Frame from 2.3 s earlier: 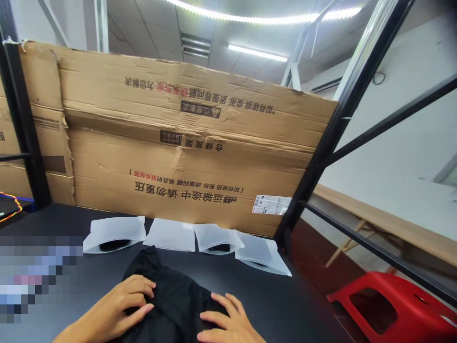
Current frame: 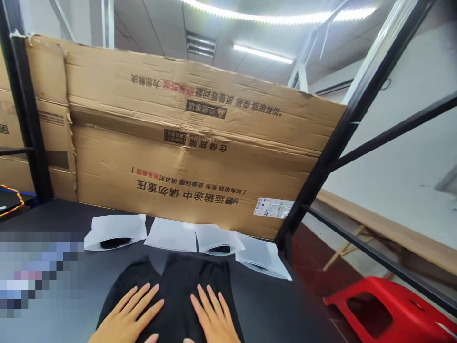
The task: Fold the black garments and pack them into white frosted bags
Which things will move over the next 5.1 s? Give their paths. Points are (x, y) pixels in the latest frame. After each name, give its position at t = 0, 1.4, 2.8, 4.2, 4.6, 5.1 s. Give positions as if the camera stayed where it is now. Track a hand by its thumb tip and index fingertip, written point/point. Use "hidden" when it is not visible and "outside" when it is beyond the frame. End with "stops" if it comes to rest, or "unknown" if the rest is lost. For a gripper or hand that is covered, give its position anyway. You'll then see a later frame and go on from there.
black garment: (174, 300) (183, 299) (183, 315) (199, 307) (184, 302) (192, 305)
left hand: (155, 325)/(168, 296) (148, 296)/(160, 271) (128, 309)/(138, 298) (197, 333)/(206, 301) (174, 318)/(184, 292) (176, 325)/(188, 303)
right hand: (191, 336)/(191, 293) (212, 332)/(205, 293) unknown

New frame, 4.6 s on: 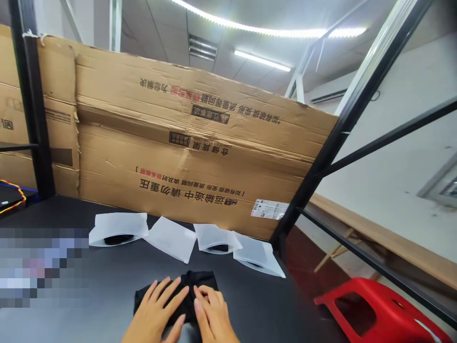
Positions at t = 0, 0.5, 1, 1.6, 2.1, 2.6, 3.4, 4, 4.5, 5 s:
black garment: (186, 295) (193, 299) (195, 297) (199, 275) (218, 236) (165, 264) (172, 249) (176, 241) stops
black garment: (119, 239) (119, 239) (119, 239) (119, 239) (119, 239) (119, 239) (119, 239) (119, 239) (131, 243) (142, 246)
white frosted bag: (172, 238) (172, 238) (172, 238) (172, 238) (176, 236) (180, 239) (184, 238) (182, 226) (188, 229) (188, 229)
white frosted bag: (119, 229) (119, 229) (119, 229) (119, 229) (119, 229) (119, 229) (119, 229) (119, 229) (129, 235) (144, 233)
left hand: (176, 310)/(186, 286) (177, 317)/(190, 297) (169, 313)/(181, 286) (195, 282)/(193, 267) (163, 241)/(166, 239) (169, 252)/(171, 256) (168, 255)/(183, 246) (147, 234)/(161, 219) (133, 243)/(137, 227) (132, 231)/(137, 228)
right hand: (198, 303)/(197, 284) (215, 295)/(213, 294) (185, 324)/(170, 305) (214, 278)/(218, 266) (218, 227)/(216, 226) (181, 266)/(167, 253) (183, 251)/(177, 235) (173, 255)/(168, 245) (164, 262)/(158, 256) (146, 257)/(154, 232)

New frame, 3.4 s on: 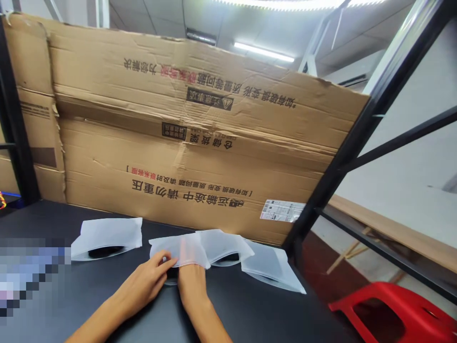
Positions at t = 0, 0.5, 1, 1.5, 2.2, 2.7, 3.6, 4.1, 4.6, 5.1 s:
black garment: (168, 261) (173, 251) stops
black garment: (106, 252) (106, 252) (120, 255) (133, 259) (199, 234) (211, 298) (172, 279) (182, 323) (178, 320) (184, 323)
white frosted bag: (180, 252) (175, 238) (180, 249) stops
white frosted bag: (108, 238) (108, 238) (117, 246) (134, 244) (122, 236) (104, 243) stops
left hand: (162, 271)/(180, 259) (137, 245)/(154, 226) (122, 255)/(127, 236) (120, 242)/(127, 238) (106, 246)/(124, 229) (119, 236)/(130, 217) (151, 236)/(162, 225) (159, 298)/(161, 265) (128, 313)/(140, 272) (157, 313)/(170, 288)
right hand: (181, 263)/(174, 244) (168, 270)/(162, 257) (157, 281)/(149, 273) (135, 274)/(146, 243) (212, 245)/(193, 242) (235, 261)/(242, 273) (297, 219)/(299, 224) (227, 306)/(227, 268) (219, 266)/(211, 255) (217, 308)/(215, 279)

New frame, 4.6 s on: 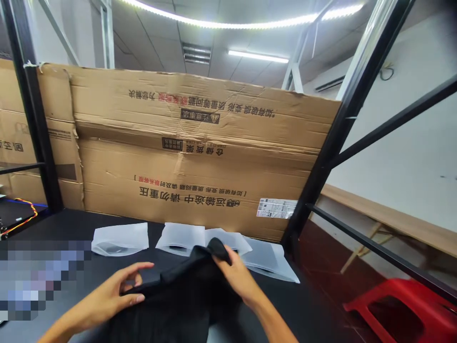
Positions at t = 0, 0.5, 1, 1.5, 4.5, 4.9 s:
black garment: (182, 300) (187, 302) (187, 300) (185, 301) (183, 306) (185, 309)
left hand: (142, 293)/(150, 263) (164, 294)/(175, 275) (155, 306)/(168, 281) (173, 284)/(177, 257) (149, 275)/(147, 266) (144, 280)/(153, 254)
right hand: (214, 255)/(208, 247) (213, 289)/(213, 267) (216, 333)/(212, 295) (218, 297)/(218, 271) unknown

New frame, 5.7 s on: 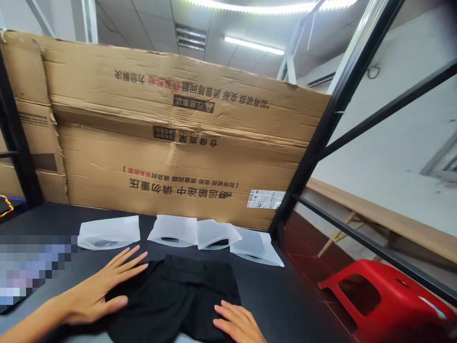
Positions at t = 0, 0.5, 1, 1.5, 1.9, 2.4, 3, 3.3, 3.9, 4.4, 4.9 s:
black garment: (179, 297) (181, 290) (180, 276) (191, 283) (202, 294) (195, 298) (182, 284) (178, 280) (171, 255) (184, 249) (191, 248)
white frosted bag: (109, 232) (109, 232) (109, 232) (109, 232) (109, 232) (109, 232) (109, 232) (109, 232) (109, 232) (112, 231) (123, 238)
left hand: (129, 306)/(148, 270) (128, 288)/(138, 278) (141, 260)/(146, 249) (186, 290)/(197, 272) (216, 315)/(215, 291) (172, 301)/(174, 281) (165, 294)/(169, 288) (167, 278)/(170, 279) (170, 239)/(169, 235) (114, 241)/(117, 228) (115, 252)/(130, 236)

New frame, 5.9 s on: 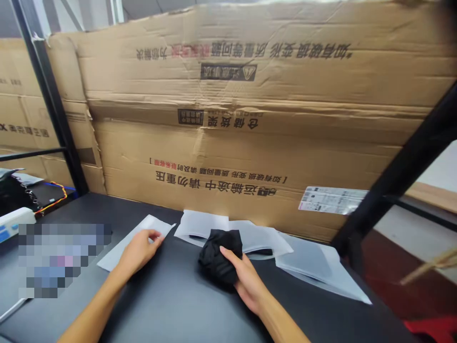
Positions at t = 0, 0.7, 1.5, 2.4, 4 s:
black garment: (220, 256) (215, 278) (193, 299) (196, 290) hidden
white frosted bag: (137, 244) (164, 293) (162, 286) (198, 258) (217, 260)
left hand: (163, 236)/(161, 239) (195, 272)/(195, 279) (178, 236)/(181, 226) (195, 272)/(207, 265) (201, 294)/(219, 256)
right hand: (223, 245)/(220, 241) (213, 285)/(208, 263) (200, 294)/(182, 265) (210, 286)/(198, 249) (211, 264)/(206, 248)

